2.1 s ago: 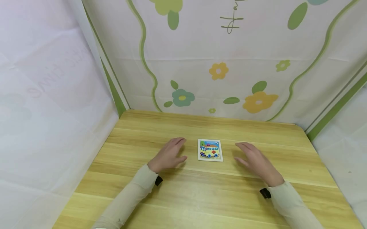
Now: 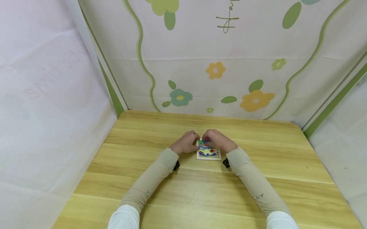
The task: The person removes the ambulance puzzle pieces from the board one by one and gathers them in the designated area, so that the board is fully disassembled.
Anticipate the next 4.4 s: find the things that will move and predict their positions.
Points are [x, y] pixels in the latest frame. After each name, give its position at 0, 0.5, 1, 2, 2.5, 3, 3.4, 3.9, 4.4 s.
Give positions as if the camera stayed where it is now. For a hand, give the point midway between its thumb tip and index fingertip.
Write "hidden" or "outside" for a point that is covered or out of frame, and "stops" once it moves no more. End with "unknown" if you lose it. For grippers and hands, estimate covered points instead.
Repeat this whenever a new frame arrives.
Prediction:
green tree puzzle piece: [201, 142] [201, 142] [201, 142] [201, 142] [202, 142] [202, 142] [202, 141] [203, 142] [215, 140]
right hand: [203, 144] [204, 145] [203, 145] [204, 144] [205, 143] [205, 141] [204, 140] [205, 140] [218, 138]

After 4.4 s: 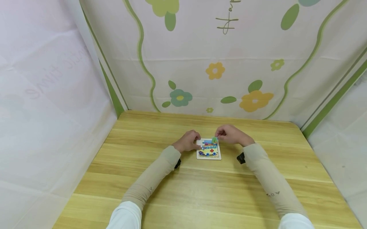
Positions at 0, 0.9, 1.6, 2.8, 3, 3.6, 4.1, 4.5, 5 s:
green tree puzzle piece: [215, 140] [230, 141] [230, 142] hidden hidden hidden hidden hidden hidden
right hand: [218, 138] [234, 140] [233, 140] [213, 143] stops

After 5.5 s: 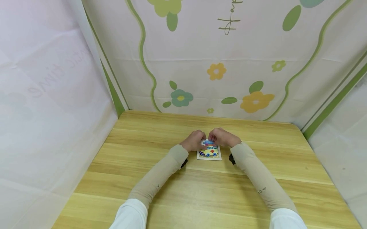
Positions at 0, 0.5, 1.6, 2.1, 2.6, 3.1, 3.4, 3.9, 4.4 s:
blue sky puzzle piece with red siren: [208, 142] [208, 142] [208, 142] [208, 141] [219, 142] [239, 141] stops
right hand: [213, 145] [212, 145] [211, 142] [211, 141] [224, 141] [243, 142] stops

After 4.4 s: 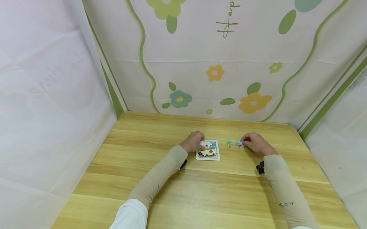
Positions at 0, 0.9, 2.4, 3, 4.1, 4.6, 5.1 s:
light blue corner puzzle piece: [214, 144] [214, 144] [214, 144] [213, 144] [214, 143] [232, 141] [254, 144]
right hand: [243, 143] [220, 144] [215, 147] [216, 147] [217, 141] [235, 139] [256, 141]

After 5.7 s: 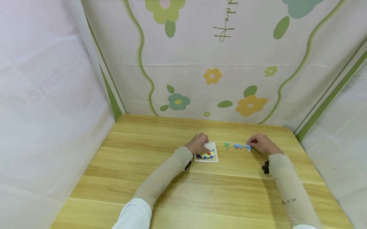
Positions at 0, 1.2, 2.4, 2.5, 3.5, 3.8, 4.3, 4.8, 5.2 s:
ambulance windshield puzzle piece: hidden [201, 151] [199, 151] [199, 151] [199, 150] [199, 150] [205, 149] [224, 150] [229, 155]
left hand: [210, 148] [203, 150] [200, 153] stops
right hand: [250, 145] [221, 147] [203, 154] [203, 154] [202, 150] [202, 151] [209, 148] [229, 150] [233, 154]

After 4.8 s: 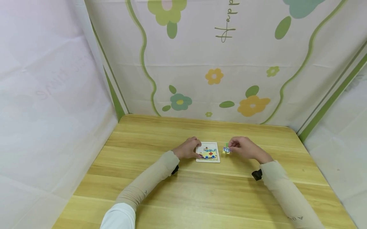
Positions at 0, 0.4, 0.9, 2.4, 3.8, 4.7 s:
yellow ambulance side-window puzzle piece: [207, 152] [207, 152] [207, 152] [207, 152] [207, 152] [230, 151]
right hand: [230, 150] [235, 154] [234, 153] [210, 151] [207, 148] [231, 147]

